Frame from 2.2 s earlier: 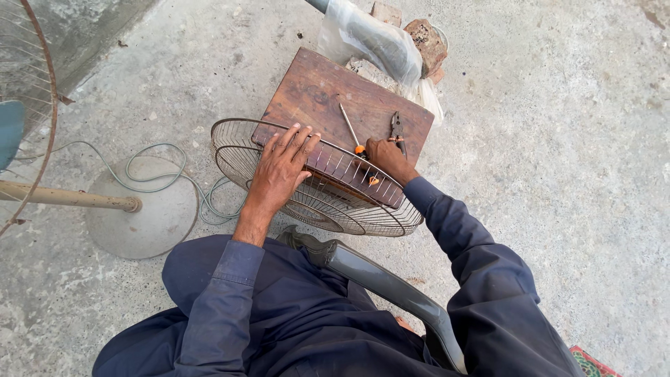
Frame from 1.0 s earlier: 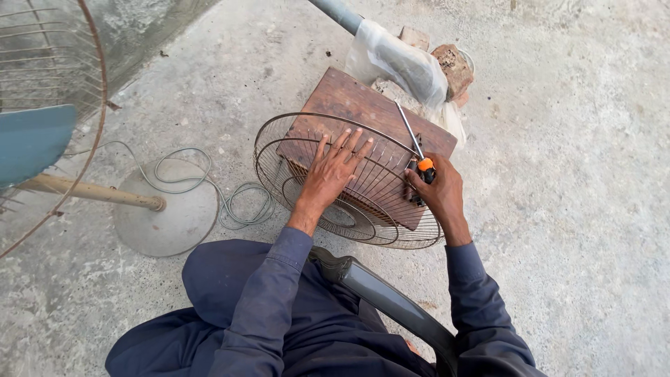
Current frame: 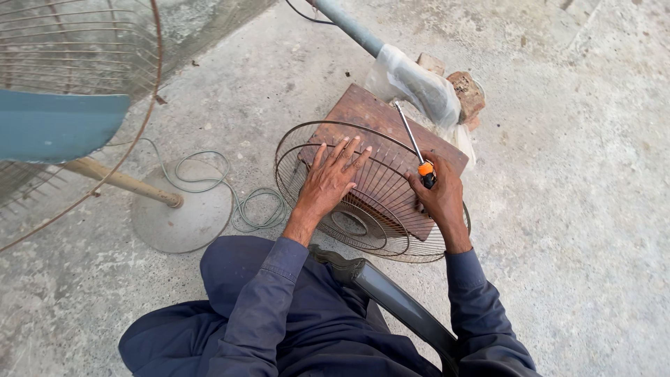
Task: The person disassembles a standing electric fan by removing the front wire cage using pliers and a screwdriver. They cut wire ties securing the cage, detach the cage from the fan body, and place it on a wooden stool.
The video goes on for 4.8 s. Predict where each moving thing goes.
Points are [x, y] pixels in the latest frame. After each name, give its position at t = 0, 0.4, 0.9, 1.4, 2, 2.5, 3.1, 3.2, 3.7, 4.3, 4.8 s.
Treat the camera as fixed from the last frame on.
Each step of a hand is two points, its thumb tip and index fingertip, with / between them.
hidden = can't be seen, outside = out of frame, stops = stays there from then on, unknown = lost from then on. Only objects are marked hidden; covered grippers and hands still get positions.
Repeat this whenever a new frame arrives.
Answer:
orange and black screwdriver: [423, 164] [349, 166] [163, 200] [51, 186] outside outside hidden hidden hidden hidden hidden
round wire fan cage: [372, 193] [218, 56] stops
standing fan with blue blades: [58, 115] [58, 115] [58, 115] [58, 115] [58, 115] [58, 115] outside [5, 67] [32, 110] [30, 122] [12, 121]
left hand: [353, 186]/[368, 152] [282, 197]/[272, 153] [81, 248]/outside outside outside unknown
right hand: [406, 176]/[423, 155] [335, 180]/[345, 158] [156, 223]/[158, 191] [38, 214]/[71, 198] outside unknown

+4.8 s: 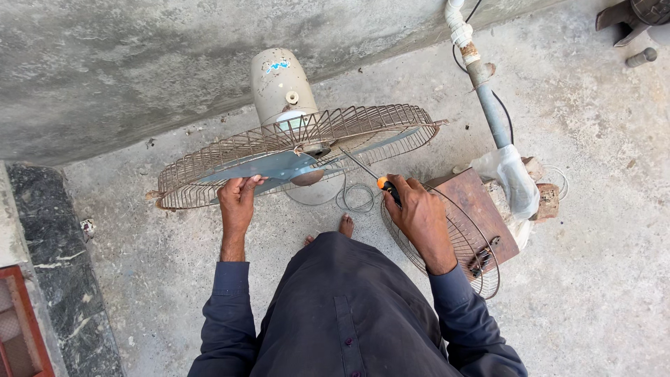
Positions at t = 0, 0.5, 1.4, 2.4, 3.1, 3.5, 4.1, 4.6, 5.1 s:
orange and black screwdriver: [378, 180] [390, 154] [360, 202] [356, 196] [339, 200] [342, 217] [348, 206] [318, 232] [320, 210]
standing fan with blue blades: [304, 153] [303, 152] [294, 152] [296, 160] [295, 161] [291, 159] [291, 159] [280, 149] [280, 146]
left hand: [258, 176]/[258, 172] [260, 175]/[261, 172] [240, 147]/[240, 149] [297, 189]/[260, 166] [299, 183]/[255, 162] [286, 180]/[260, 169] [296, 183]/[265, 168] [281, 179]/[255, 153] [280, 172]/[256, 147]
right hand: [385, 194]/[392, 176] [396, 166]/[405, 153] [364, 216]/[374, 195] [362, 210]/[370, 197] [345, 220]/[354, 200] [355, 238]/[359, 216] [355, 222]/[360, 203] [329, 248]/[335, 229] [324, 229]/[335, 211]

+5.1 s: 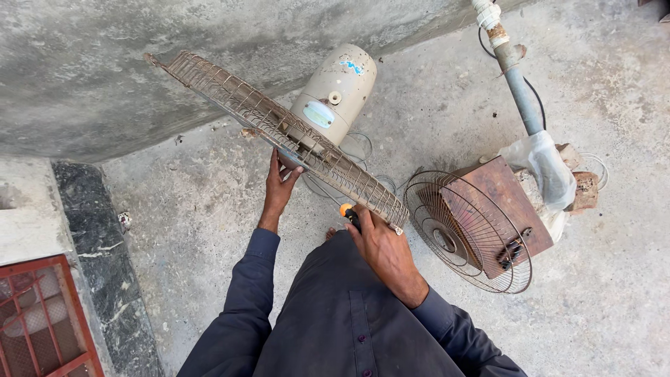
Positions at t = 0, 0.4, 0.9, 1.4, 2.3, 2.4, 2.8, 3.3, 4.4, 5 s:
orange and black screwdriver: [343, 207] [345, 206] [342, 197] [332, 192] [331, 184] [330, 184] [330, 183] [332, 182] [334, 179] [334, 185]
left hand: [301, 169]/[276, 145] [247, 149]/[220, 137] [292, 153]/[234, 120] [290, 153]/[233, 120] [289, 154]/[235, 124] [289, 154]/[234, 123] [290, 154]/[236, 124] [291, 155]/[237, 124] [286, 156]/[272, 142] [290, 154]/[265, 142]
right hand: [348, 227]/[359, 207] [352, 222]/[359, 203] [349, 218]/[354, 199] [343, 210]/[352, 188] [336, 200]/[353, 188] [335, 199]/[352, 188] [335, 198]/[353, 187] [336, 198]/[353, 186] [340, 195]/[367, 175] [340, 197]/[360, 184]

